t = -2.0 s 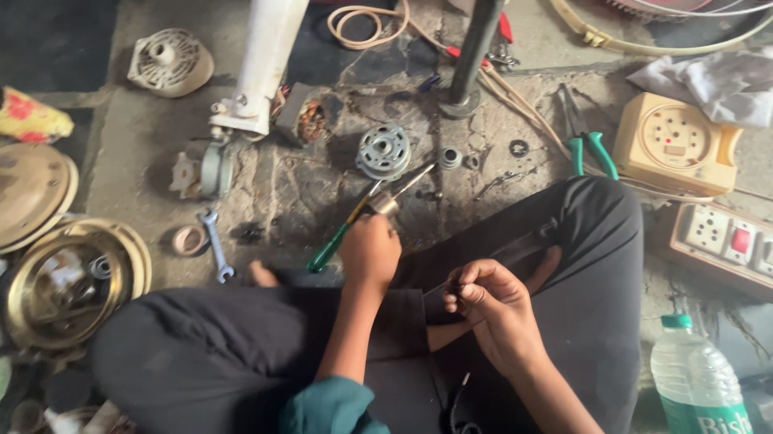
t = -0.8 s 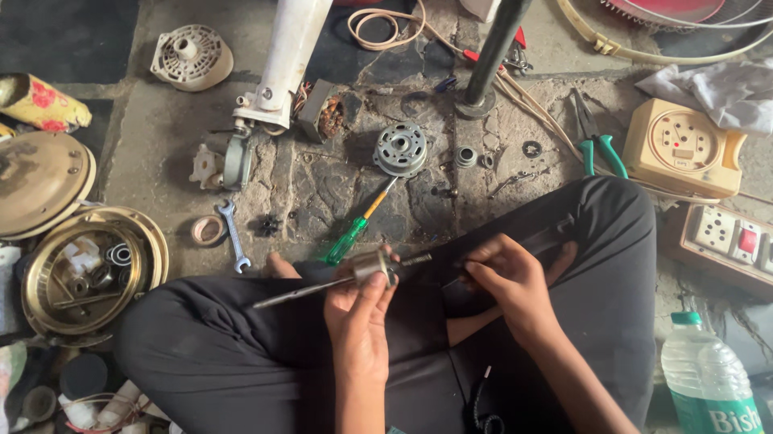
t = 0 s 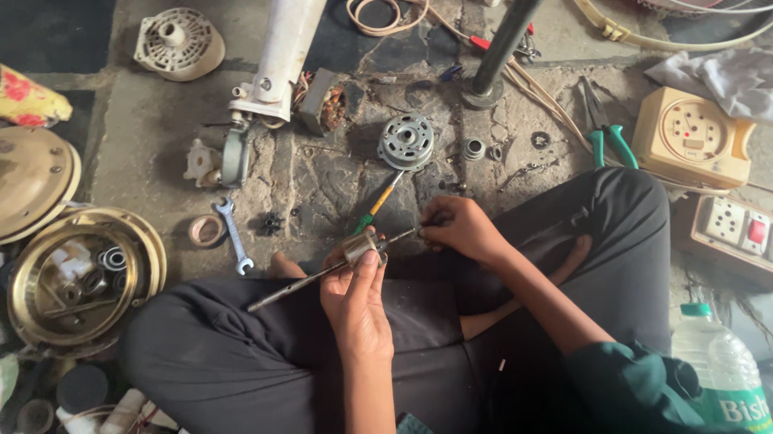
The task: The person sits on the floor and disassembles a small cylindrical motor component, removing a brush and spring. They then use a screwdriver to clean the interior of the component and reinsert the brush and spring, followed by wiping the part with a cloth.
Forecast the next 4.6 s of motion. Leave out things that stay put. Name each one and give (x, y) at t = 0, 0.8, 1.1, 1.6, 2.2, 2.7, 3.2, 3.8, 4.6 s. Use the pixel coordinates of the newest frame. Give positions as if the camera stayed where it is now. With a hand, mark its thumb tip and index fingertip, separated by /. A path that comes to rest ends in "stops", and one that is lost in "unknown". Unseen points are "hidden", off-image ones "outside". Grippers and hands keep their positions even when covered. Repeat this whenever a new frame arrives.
metal motor rotor with shaft: (361, 251) (366, 246) (377, 244) (378, 246) (377, 245) (378, 246) (376, 245) (372, 246) (381, 242)
small dark washer: (429, 222) (421, 222) (401, 235) (402, 237) (404, 235) hidden hidden hidden hidden
left hand: (373, 255)/(356, 237) (379, 252)/(356, 233) (388, 254)/(366, 229) (390, 255)/(368, 228) (389, 257)/(368, 229) (390, 259)/(373, 227) (390, 256)/(368, 226) (385, 256)/(367, 229) (394, 254)/(373, 228)
right hand: (425, 230)/(425, 220) (429, 226)/(437, 209) (415, 239)/(425, 217) (419, 244)/(424, 217) (428, 231)/(428, 213) (467, 189)/(457, 167) (472, 208)/(463, 194) (505, 191)/(497, 166) (487, 182)/(488, 172)

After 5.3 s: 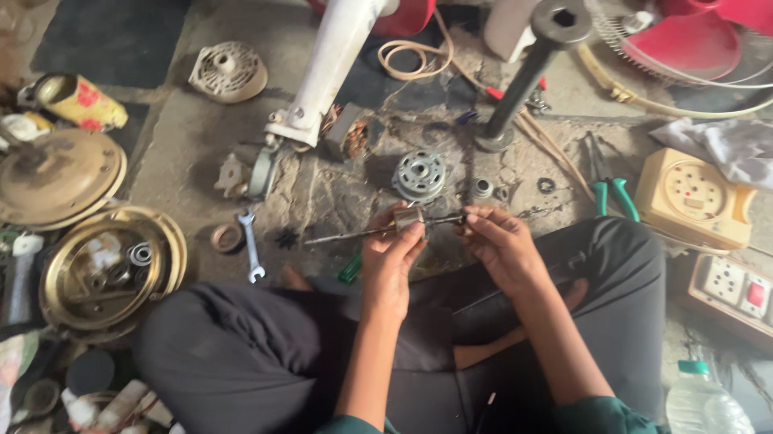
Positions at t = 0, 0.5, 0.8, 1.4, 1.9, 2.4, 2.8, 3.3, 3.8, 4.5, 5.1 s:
small metal spacer ring: (501, 193) (501, 193) (501, 193) (501, 193) (501, 193) (476, 211) (497, 207) hidden hidden hidden hidden
right hand: (474, 220)/(467, 210) (467, 221)/(471, 206) (450, 231)/(458, 206) (447, 233)/(451, 215) (440, 233)/(449, 220) (475, 215)/(481, 198) (493, 219)/(494, 196) (485, 235)/(484, 215) (487, 233)/(490, 217) (472, 230)/(472, 215) (438, 234)/(436, 217)

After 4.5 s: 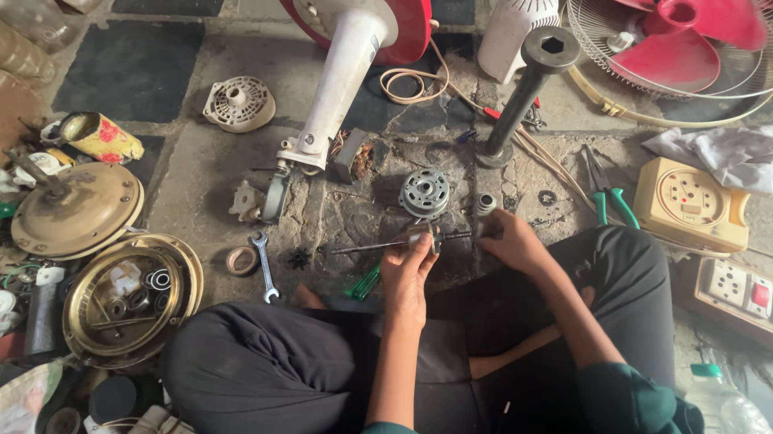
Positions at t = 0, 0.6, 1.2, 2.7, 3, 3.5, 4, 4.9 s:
metal motor rotor with shaft: (419, 239) (421, 240) (404, 237) (402, 238) (409, 240) (406, 240) (408, 241) (418, 240)
left hand: (426, 238)/(421, 231) (429, 240)/(418, 230) (410, 238)/(404, 233) (409, 235)/(403, 233) (415, 238)/(404, 232) (411, 240)/(401, 232) (413, 239)/(403, 234) (428, 241)/(416, 231)
right hand: (478, 243)/(477, 229) (446, 249)/(443, 233) (456, 246)/(452, 227) (451, 252)/(449, 241) (464, 226)/(463, 224) (455, 234)/(462, 215) (461, 232)/(460, 223) (455, 242)/(459, 221)

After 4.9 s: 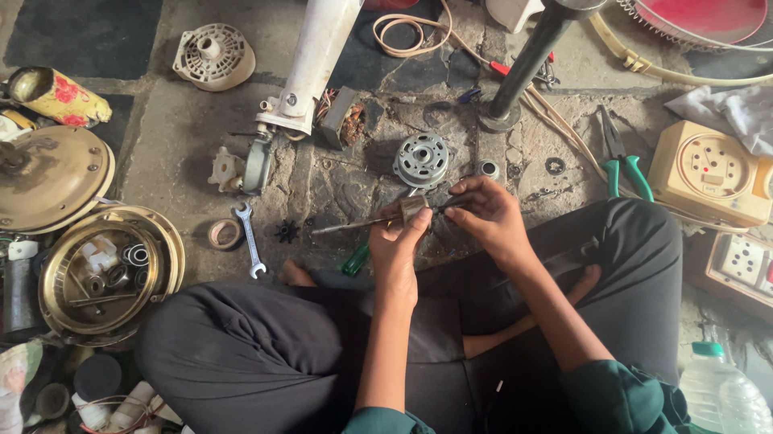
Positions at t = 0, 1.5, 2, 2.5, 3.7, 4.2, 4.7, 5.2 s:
metal motor rotor with shaft: (413, 211) (419, 213) (423, 213) (418, 215) (404, 227) (398, 226) stops
small metal spacer ring: hidden hidden hidden hidden hidden hidden (497, 185) (456, 201)
left hand: (424, 212)/(411, 200) (433, 219)/(416, 205) (435, 221)/(417, 204) (429, 224)/(412, 208) (421, 213)/(413, 219) (407, 211)/(406, 213) (396, 206)/(397, 209) (398, 204)/(399, 208)
right hand: (453, 212)/(458, 189) (458, 221)/(459, 206) (458, 224)/(462, 218) (449, 227)/(457, 224) (439, 251)/(439, 236) (464, 230)/(462, 210) (485, 196)/(499, 182) (466, 199)/(470, 193)

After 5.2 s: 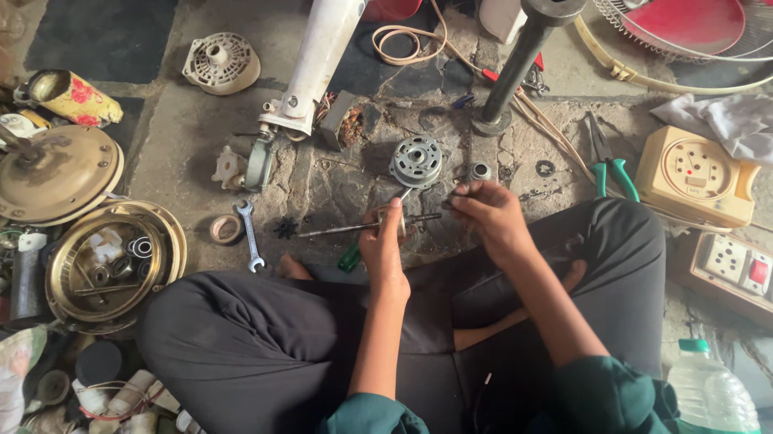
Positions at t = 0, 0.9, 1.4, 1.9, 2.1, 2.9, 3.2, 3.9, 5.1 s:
metal motor rotor with shaft: (391, 222) (402, 217) (399, 218) (397, 215) (386, 216) (398, 210) (400, 209) (418, 207) (397, 210)
round perforated grey motor end cover: (415, 160) (415, 160) (415, 160) (415, 160) (415, 160) (441, 193) (432, 201) (435, 199) (414, 205)
small metal spacer ring: (449, 203) (430, 216) (427, 217) (424, 210) hidden hidden hidden hidden hidden
left hand: (393, 203)/(394, 207) (403, 203)/(406, 199) (394, 207)/(399, 199) (394, 208)/(392, 200) (381, 207)/(381, 200) (414, 208)/(391, 192) (422, 208)/(397, 190) (447, 214)/(414, 188) (408, 220)/(389, 195)
right hand: (460, 200)/(463, 194) (434, 223)/(451, 195) (429, 224)/(450, 191) (438, 213)/(446, 192) (438, 174)/(455, 154) (477, 177)/(441, 175) (469, 186)/(435, 182) (475, 193)/(445, 181) (425, 217)/(427, 174)

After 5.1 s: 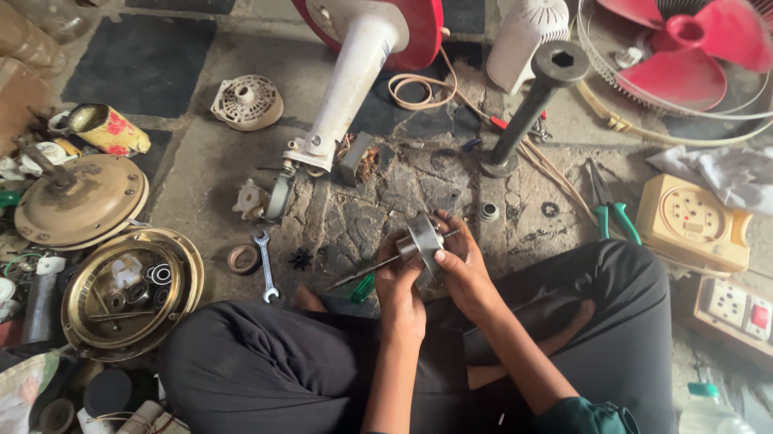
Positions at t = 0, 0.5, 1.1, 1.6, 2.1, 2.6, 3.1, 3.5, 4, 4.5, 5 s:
metal motor rotor with shaft: (409, 247) (412, 245) (411, 244) (411, 241) (400, 242) (410, 244) (392, 251) (394, 252) (396, 250) (391, 262) (283, 318)
round perforated grey motor end cover: (428, 242) (430, 241) (430, 240) (451, 228) (443, 176) stops
small metal spacer ring: hidden hidden hidden hidden hidden (436, 243) (465, 239) (467, 243) (457, 243) (446, 243) (434, 243)
left hand: (421, 257)/(402, 232) (427, 255)/(405, 228) (426, 255)/(403, 228) (426, 248)/(404, 226) (407, 244)/(394, 228) (418, 247)/(405, 233) (393, 241)/(390, 237) (396, 241)/(391, 235) (404, 238)/(394, 237) (407, 252)/(391, 242) (293, 309)/(276, 289)
right hand: (438, 254)/(438, 213) (444, 248)/(438, 216) (442, 246)/(436, 217) (468, 226)/(456, 198) (438, 176)/(467, 150) (447, 241)/(443, 226) (463, 243)/(464, 233) (458, 256)/(459, 233) (466, 243)/(461, 232) (438, 272)/(437, 252) (347, 264)/(341, 246)

